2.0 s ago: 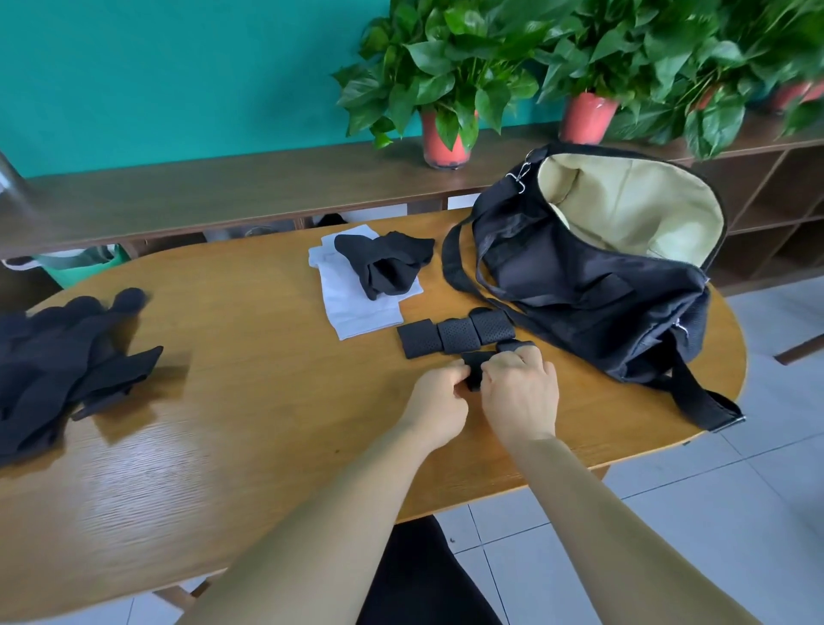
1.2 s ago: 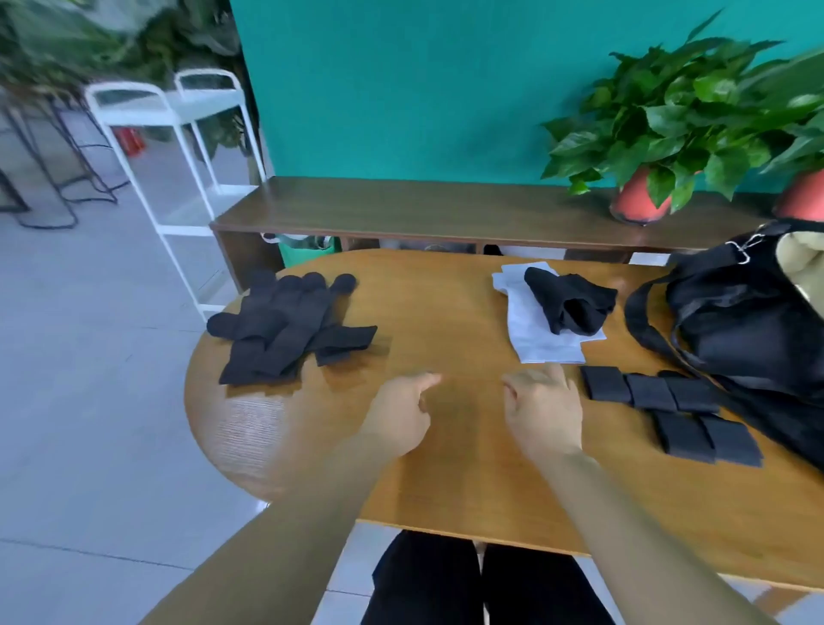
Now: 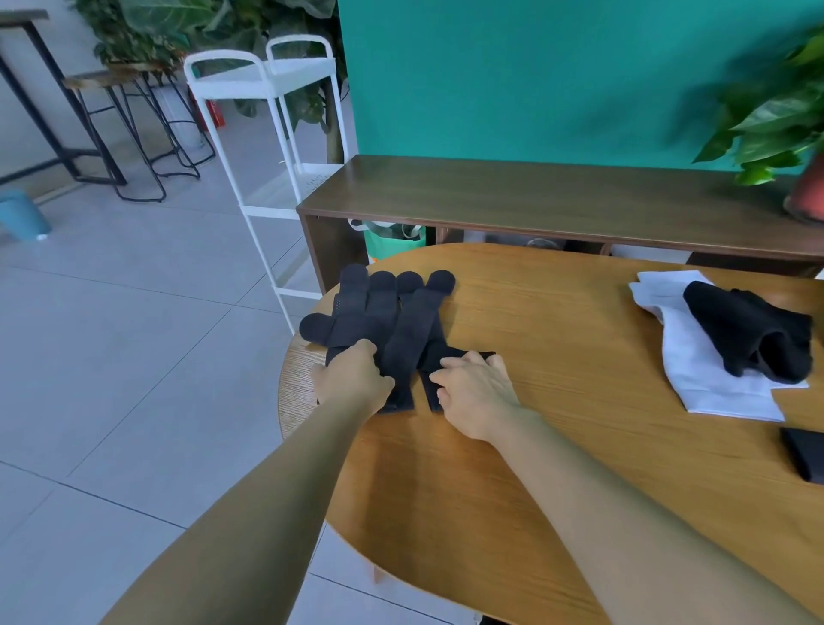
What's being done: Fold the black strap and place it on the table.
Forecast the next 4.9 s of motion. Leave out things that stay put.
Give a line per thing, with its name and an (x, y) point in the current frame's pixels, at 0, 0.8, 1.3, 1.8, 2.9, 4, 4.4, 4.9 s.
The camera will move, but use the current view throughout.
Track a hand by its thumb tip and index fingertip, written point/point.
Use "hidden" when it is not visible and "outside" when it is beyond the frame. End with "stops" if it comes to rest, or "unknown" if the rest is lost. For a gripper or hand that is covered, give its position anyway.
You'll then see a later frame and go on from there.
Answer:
black strap: (409, 336) (415, 333) (506, 352) (621, 455) (626, 444) (616, 431) (623, 458) (630, 450)
left hand: (388, 377)/(378, 357) (395, 342)/(391, 337) (503, 339)/(499, 335) (625, 497)/(610, 463) (637, 538)/(632, 509) (617, 503)/(614, 462) (635, 556)/(622, 488) (616, 508)/(604, 503)
right hand: (446, 381)/(433, 382) (457, 371)/(436, 372) (541, 310)/(541, 299) (654, 427)/(622, 403) (680, 561)/(659, 515) (643, 509)/(636, 482) (653, 571)/(645, 517) (663, 528)/(680, 560)

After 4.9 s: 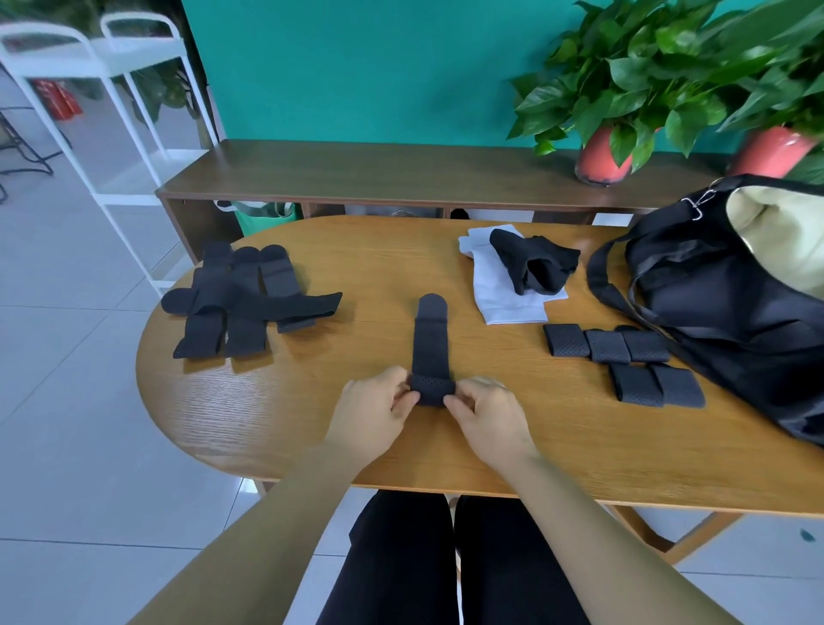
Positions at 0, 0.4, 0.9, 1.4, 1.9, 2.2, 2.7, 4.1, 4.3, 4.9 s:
left hand: (416, 390)/(411, 390) (415, 379)/(399, 402) (415, 382)/(423, 365) (427, 406)/(428, 390) (419, 375)/(416, 388) (417, 376)/(406, 395) (426, 390)/(420, 361) (408, 361)/(394, 382) (411, 362)/(408, 370) (413, 359)/(420, 343)
right hand: (449, 398)/(456, 414) (448, 381)/(448, 374) (445, 381)/(440, 364) (449, 416)/(441, 391) (447, 373)/(450, 373) (445, 378)/(451, 367) (443, 377)/(445, 367) (444, 360)/(447, 362) (441, 358)/(447, 353) (443, 359)/(436, 344)

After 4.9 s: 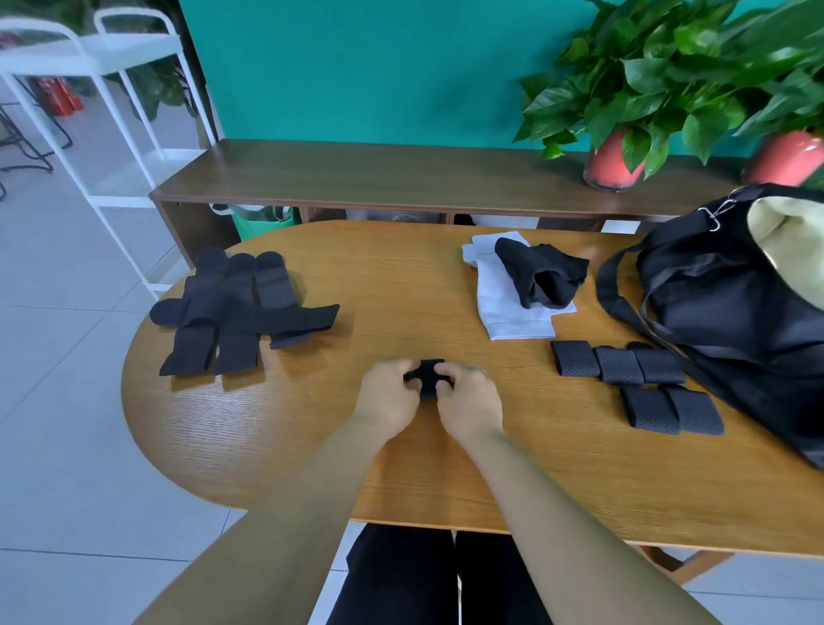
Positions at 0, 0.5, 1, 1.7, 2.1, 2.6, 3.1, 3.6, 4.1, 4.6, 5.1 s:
black strap: (429, 378) (486, 384) (662, 378) (589, 395) (597, 397) stops
black strap: (247, 318) (247, 318) (247, 318) (247, 318) (247, 318) (247, 318) (254, 319) (266, 313) (298, 316) (394, 342) (427, 379)
left hand: (413, 378)/(420, 361) (466, 389)/(475, 374) (633, 380)/(643, 361) (572, 394)/(570, 376) (523, 380)/(538, 380) (316, 367)/(342, 351) (249, 328)/(269, 327) (228, 304)/(240, 315) (242, 283)/(264, 292) (371, 303)/(379, 294) (400, 340)/(409, 314)
right hand: (445, 379)/(437, 362) (508, 388)/(504, 368) (693, 388)/(685, 372) (617, 395)/(606, 388) (611, 374)/(598, 363) (423, 355)/(413, 345) (319, 306)/(345, 300) (301, 278)/(309, 268) (341, 295)/(339, 279) (443, 383)/(438, 387) (441, 434)/(431, 436)

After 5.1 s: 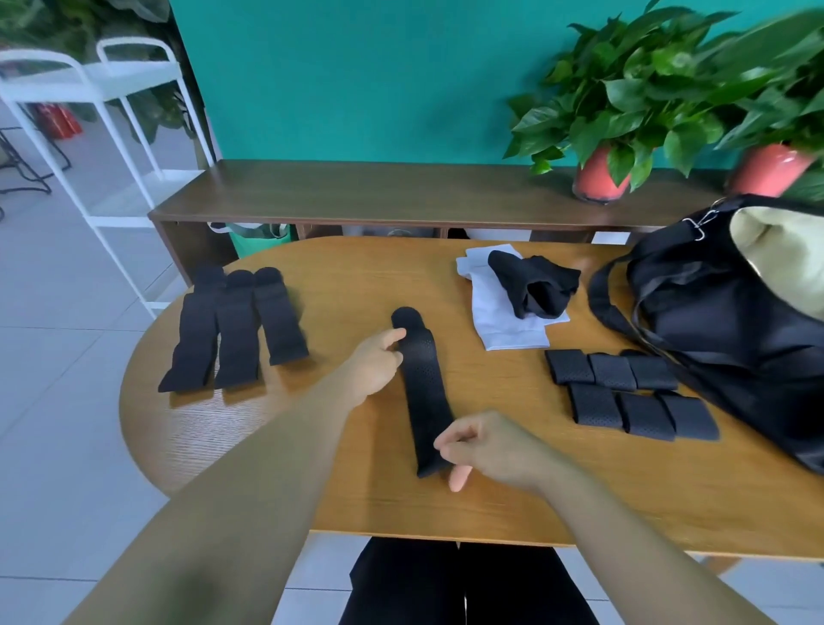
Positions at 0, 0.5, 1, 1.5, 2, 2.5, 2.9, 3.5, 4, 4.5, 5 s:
black strap: (424, 390) (425, 393) (423, 388) (421, 382) (436, 386) (437, 384) (433, 382) (436, 373) (434, 373) (434, 371) (438, 378)
left hand: (397, 352)/(405, 326) (422, 421)/(430, 382) (425, 453)/(429, 426) (420, 419)/(407, 427) (429, 422)/(408, 386) (425, 420)/(412, 401) (418, 441)/(427, 412) (419, 417)/(418, 407) (420, 407)/(401, 428) (429, 415)/(428, 382) (424, 404)/(423, 383)
right hand: (439, 444)/(429, 447) (486, 425)/(452, 401) (444, 452)/(435, 433) (443, 415)/(447, 428) (445, 422)/(449, 423) (447, 412)/(449, 419) (454, 422)/(447, 405) (449, 417)/(454, 434) (446, 402)/(458, 406) (446, 405)/(452, 383) (453, 408)/(452, 387)

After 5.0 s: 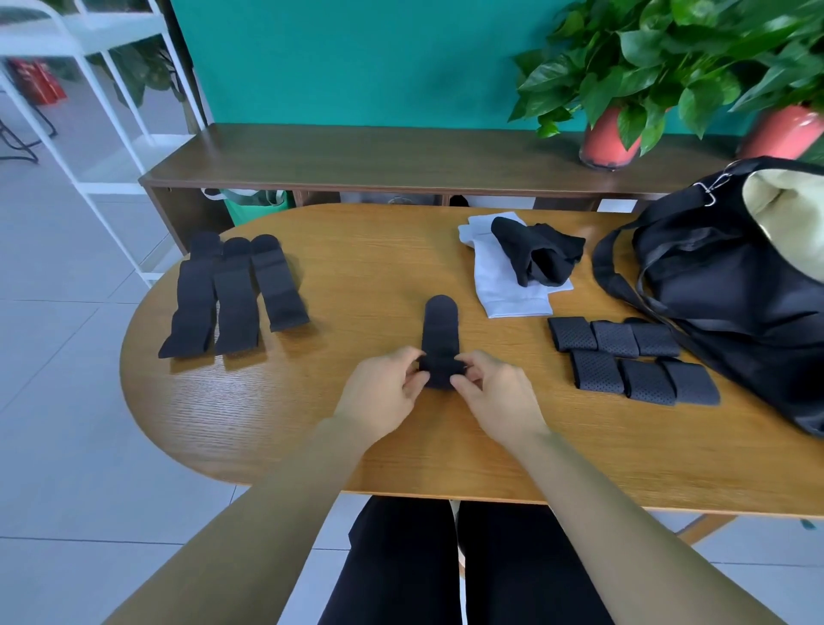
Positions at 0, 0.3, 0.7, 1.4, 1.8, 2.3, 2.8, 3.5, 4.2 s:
left hand: (426, 369)/(425, 349) (427, 350)/(418, 351) (426, 349)/(412, 362) (428, 345)/(415, 344) (440, 385)/(435, 349) (435, 384)/(434, 343) (422, 377)/(435, 348) (417, 375)/(422, 376) (414, 343)/(399, 361)
right hand: (455, 373)/(454, 353) (458, 356)/(459, 361) (457, 351)/(460, 357) (458, 357)/(466, 363) (460, 357)/(466, 353) (462, 357)/(467, 345) (459, 355)/(455, 350) (454, 368)/(448, 358) (449, 341)/(457, 356)

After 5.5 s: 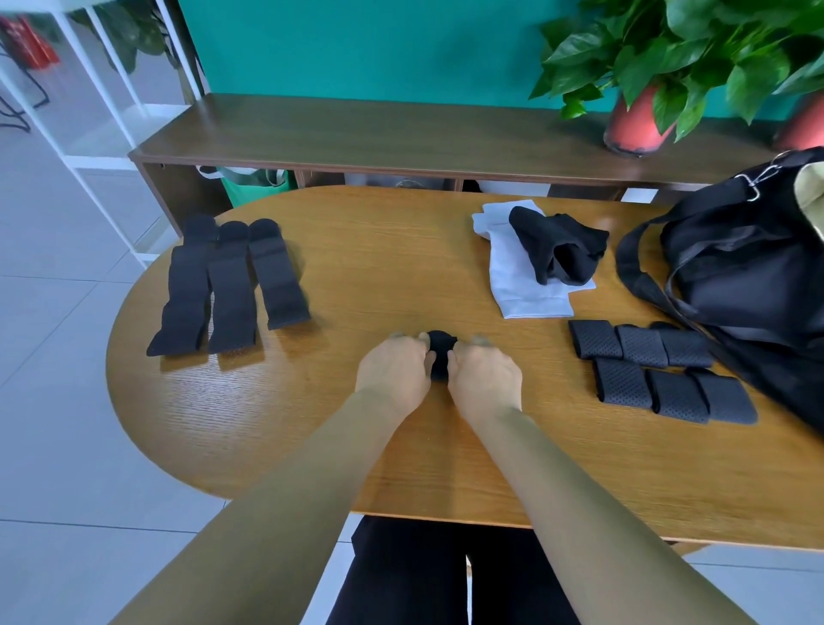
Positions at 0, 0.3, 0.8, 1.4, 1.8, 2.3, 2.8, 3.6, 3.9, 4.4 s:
black strap: (440, 353) (437, 349) (503, 344) (666, 343) (656, 341) (661, 329) (685, 339) stops
black strap: (277, 274) (277, 274) (277, 274) (277, 274) (277, 274) (277, 274) (277, 274) (279, 273) (318, 286) (414, 320)
left hand: (427, 345)/(424, 334) (416, 344)/(417, 361) (493, 343)/(497, 364) (666, 351)/(673, 326) (656, 353)/(660, 331) (612, 347)/(620, 323) (410, 344)/(412, 319) (244, 339)/(265, 324) (298, 342)/(316, 321) (420, 380)/(427, 352)
right hand: (461, 346)/(461, 361) (457, 351)/(456, 371) (535, 345)/(541, 342) (733, 340)/(724, 341) (721, 335)/(713, 337) (713, 334)/(700, 332) (504, 330)/(497, 330) (302, 312)/(296, 313) (356, 328)/(347, 322) (450, 381)/(440, 375)

